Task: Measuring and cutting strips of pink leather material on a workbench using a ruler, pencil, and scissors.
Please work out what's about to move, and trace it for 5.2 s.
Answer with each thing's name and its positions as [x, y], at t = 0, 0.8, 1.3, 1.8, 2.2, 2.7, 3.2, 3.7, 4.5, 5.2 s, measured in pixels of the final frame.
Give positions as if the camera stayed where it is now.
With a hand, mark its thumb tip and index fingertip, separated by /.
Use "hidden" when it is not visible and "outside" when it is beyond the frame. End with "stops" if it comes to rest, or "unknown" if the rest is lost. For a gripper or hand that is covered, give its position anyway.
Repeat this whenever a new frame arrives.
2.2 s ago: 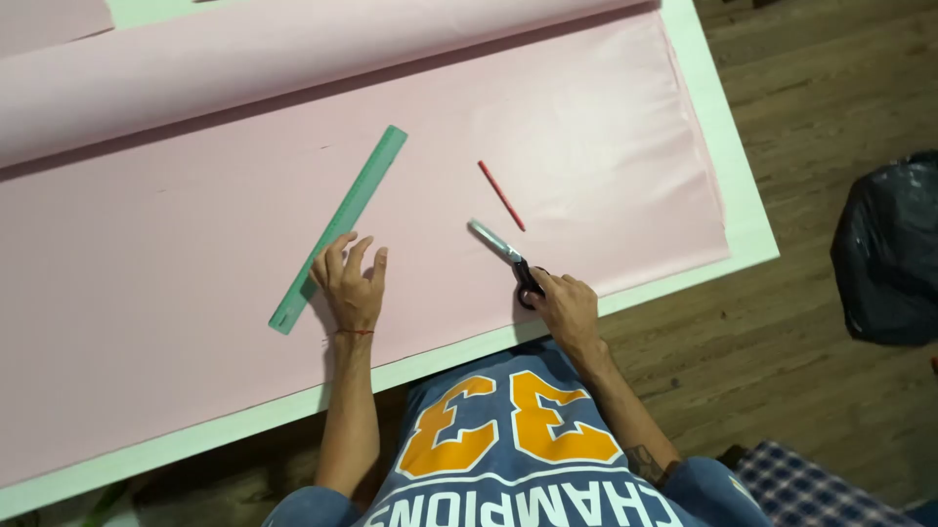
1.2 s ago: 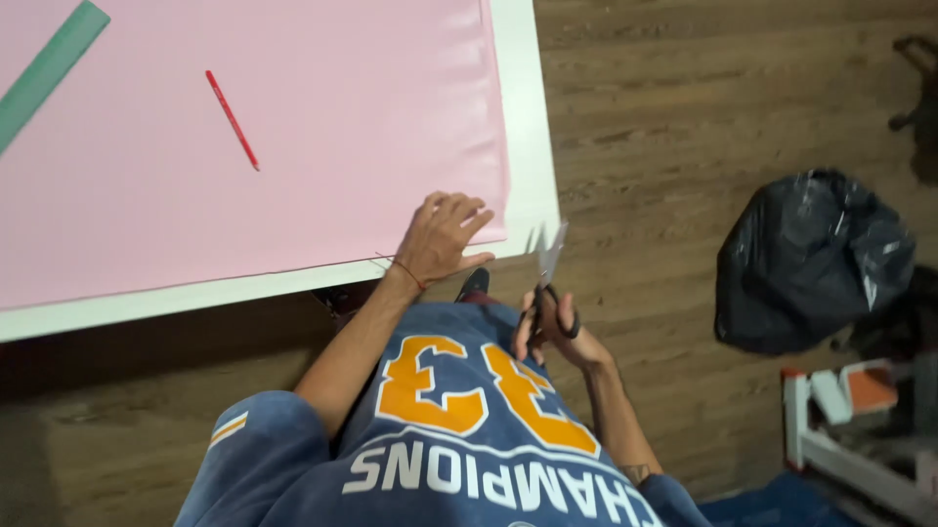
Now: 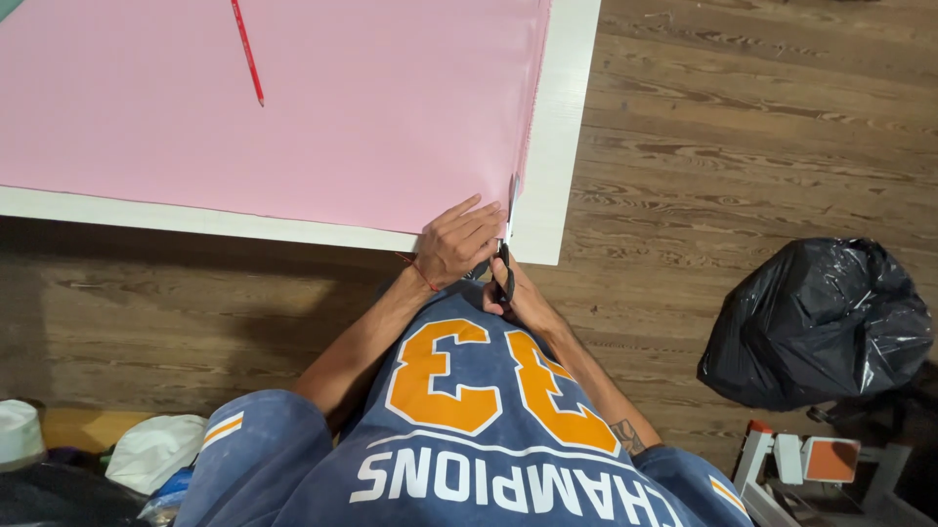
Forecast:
black-handled scissors: [507, 239] [508, 239] [509, 236] [514, 225] [513, 225] [515, 217] [517, 210] [520, 193] [524, 177] [524, 183]
right hand: [499, 256]/[480, 253] [500, 259]/[481, 254] [501, 254]/[483, 255] [507, 241]/[489, 245] [503, 240]/[491, 248] [504, 230]/[489, 231] [504, 228]/[489, 228] [511, 210]/[495, 220] [512, 193]/[504, 203] [518, 192]/[498, 205]

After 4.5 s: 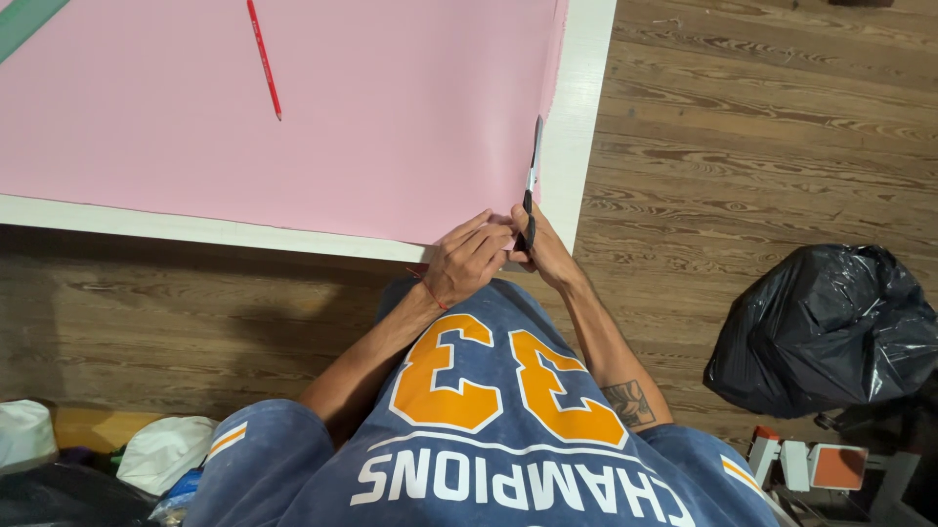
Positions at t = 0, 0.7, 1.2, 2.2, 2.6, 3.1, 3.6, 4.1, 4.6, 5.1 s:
black-handled scissors: [531, 186] [531, 192] [537, 163] [537, 159] [533, 160] [532, 153] [537, 148] [535, 139] [535, 130] [538, 119]
left hand: [505, 241]/[506, 239] [507, 241]/[508, 239] [505, 241]/[510, 239] [508, 250]/[500, 235] [517, 260]/[515, 216] [519, 270]/[525, 219] [523, 268]/[512, 226] [520, 267]/[525, 218] stops
right hand: [519, 202]/[510, 212] [525, 201]/[505, 214] [526, 181]/[519, 177] [530, 172]/[524, 191] [524, 169]/[509, 177] [523, 163]/[510, 175] [523, 162]/[513, 174] [520, 149]/[511, 164] [521, 142]/[513, 159] [524, 132]/[516, 150]

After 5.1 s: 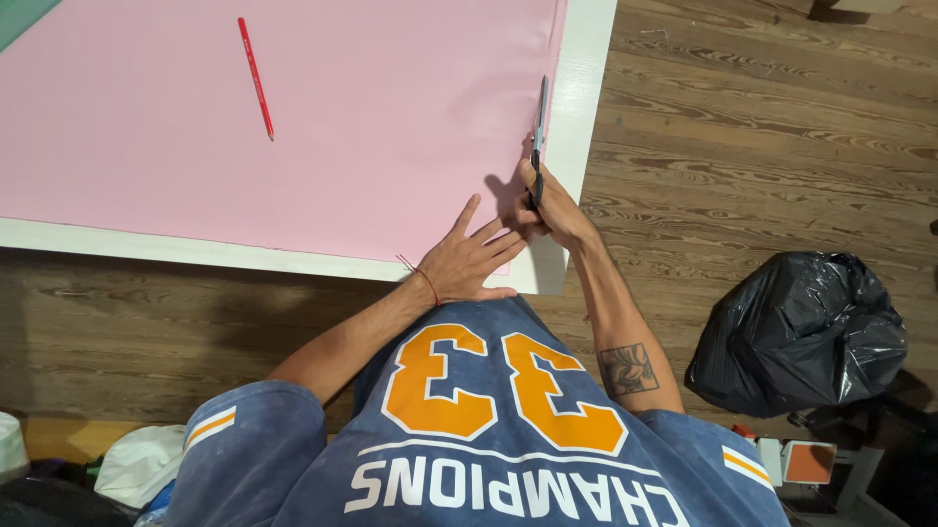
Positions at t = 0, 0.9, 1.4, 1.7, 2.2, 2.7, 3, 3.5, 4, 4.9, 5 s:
black-handled scissors: [538, 143] [540, 122] [541, 111] [543, 104] [547, 93] [551, 81] [553, 72] [553, 56] [555, 41] [639, 68] [646, 96]
left hand: [513, 287]/[525, 238] [515, 291]/[526, 238] [516, 291]/[526, 238] [516, 290]/[527, 238] [516, 289]/[526, 237] [516, 289]/[527, 238] [516, 290]/[528, 238] [516, 289]/[528, 236] [516, 298]/[529, 237] [523, 273]/[516, 249] [526, 261]/[522, 240]
right hand: [523, 157]/[514, 172] [529, 134]/[519, 153] [530, 117]/[522, 141] [532, 114]/[527, 136] [534, 100]/[531, 127] [538, 89]/[534, 116] [542, 76]/[533, 108] [543, 64]/[538, 95] [551, 48]/[529, 86] [669, 72]/[612, 90] [677, 109]/[619, 115]

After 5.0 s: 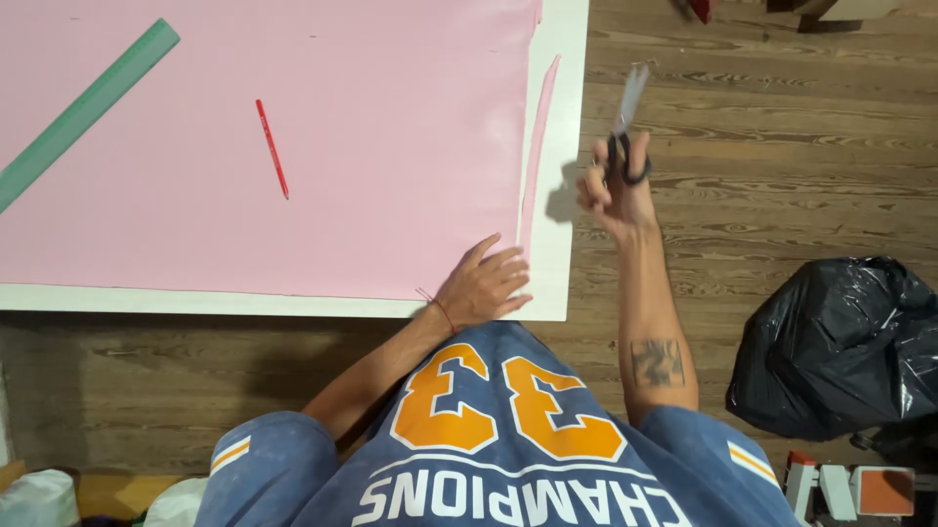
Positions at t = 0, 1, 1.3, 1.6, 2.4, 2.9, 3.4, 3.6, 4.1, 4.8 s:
black-handled scissors: [623, 129] [640, 336] [655, 369] [670, 348] [525, 189] [499, 112] outside outside outside [255, 202]
thin pink leather strip: [535, 158] [600, 175] hidden hidden hidden hidden hidden hidden hidden hidden
left hand: [533, 293]/[526, 273] [589, 139]/[589, 136] [548, 47]/[550, 26] [564, 276]/[575, 253] [295, 190]/[290, 178] [231, 182]/[200, 154] [266, 197]/[230, 169] [263, 199]/[224, 173] [260, 203]/[215, 170] [402, 327]/[399, 322]
right hand: [654, 137]/[601, 148] [649, 326]/[626, 334] [663, 364]/[641, 365] [679, 338]/[656, 344] [514, 228]/[522, 200] [497, 154]/[504, 133] [472, 6]/outside outside [460, 27]/[468, 11] [258, 230]/[243, 212]

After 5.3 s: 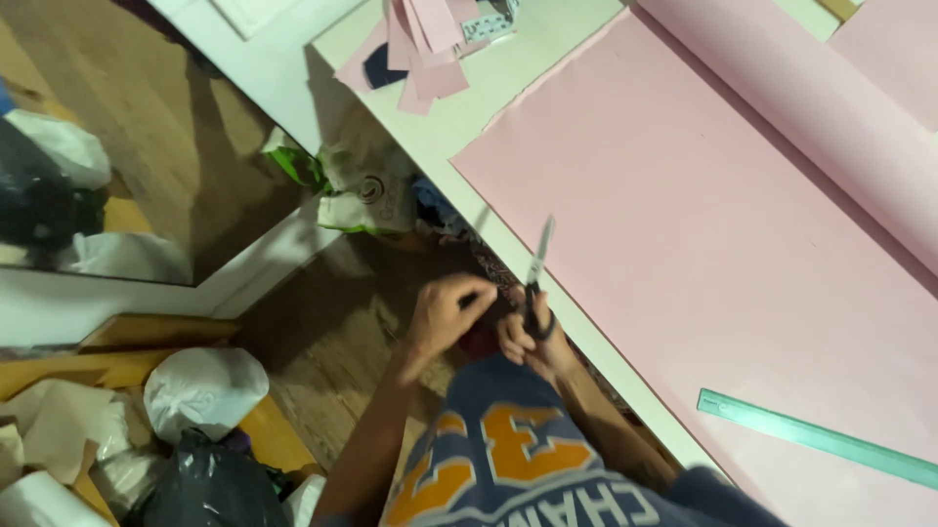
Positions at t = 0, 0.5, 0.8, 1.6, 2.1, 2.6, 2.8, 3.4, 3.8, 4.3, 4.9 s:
black-handled scissors: [535, 278] [489, 242] [459, 219] [443, 199] [449, 198] [456, 192] [466, 193] [469, 190] [474, 194] stops
left hand: [493, 295]/[492, 293] [495, 176]/[500, 138] [506, 163]/[501, 161] [498, 167]/[491, 165] [502, 168]/[493, 164] [506, 161]/[503, 156] [509, 163]/[511, 151] [501, 161]/[504, 148] [501, 165]/[502, 147] [501, 168]/[502, 154] [502, 170]/[508, 159]
right hand: [563, 281]/[531, 344] [503, 254]/[469, 265] [458, 225]/[433, 246] [434, 195]/[411, 206] [434, 195]/[414, 203] [449, 190]/[423, 199] [458, 191]/[433, 198] [456, 186]/[435, 201] [455, 185]/[456, 195] [454, 185]/[443, 197] [457, 187]/[447, 197]

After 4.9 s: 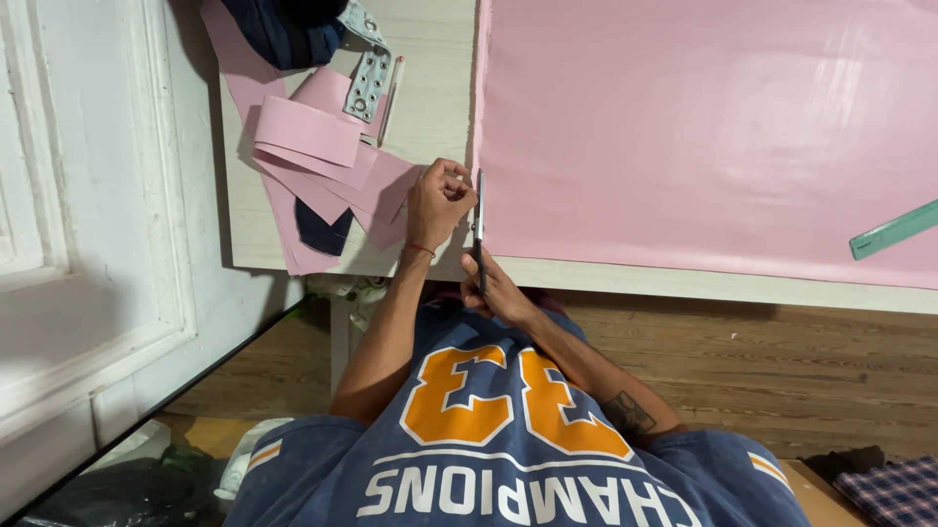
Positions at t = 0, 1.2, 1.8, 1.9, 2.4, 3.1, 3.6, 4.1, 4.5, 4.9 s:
black-handled scissors: [478, 234] [484, 216] [487, 199] [487, 194] [490, 184] [486, 158] [487, 142] [487, 116] [488, 102] [494, 90]
thin pink leather edge strip: hidden [473, 192] [475, 185] [474, 181] [476, 175] [471, 164] [470, 155] [470, 148] [473, 145] [475, 139]
left hand: [469, 194]/[463, 180] [473, 189]/[471, 198] [471, 190]/[468, 198] [471, 189]/[468, 199] [475, 193]/[470, 200] [467, 192]/[462, 201] [473, 188]/[461, 206] [470, 190]/[465, 200] [468, 200]/[468, 204] [471, 200]/[467, 209]
right hand: [464, 256]/[461, 265] [472, 231]/[464, 233] [478, 214]/[470, 216] [475, 209]/[468, 216] [478, 198]/[471, 209] [473, 173]/[469, 195] [472, 154]/[476, 178] [471, 131]/[479, 155] [476, 112]/[481, 142] [483, 100]/[487, 135]

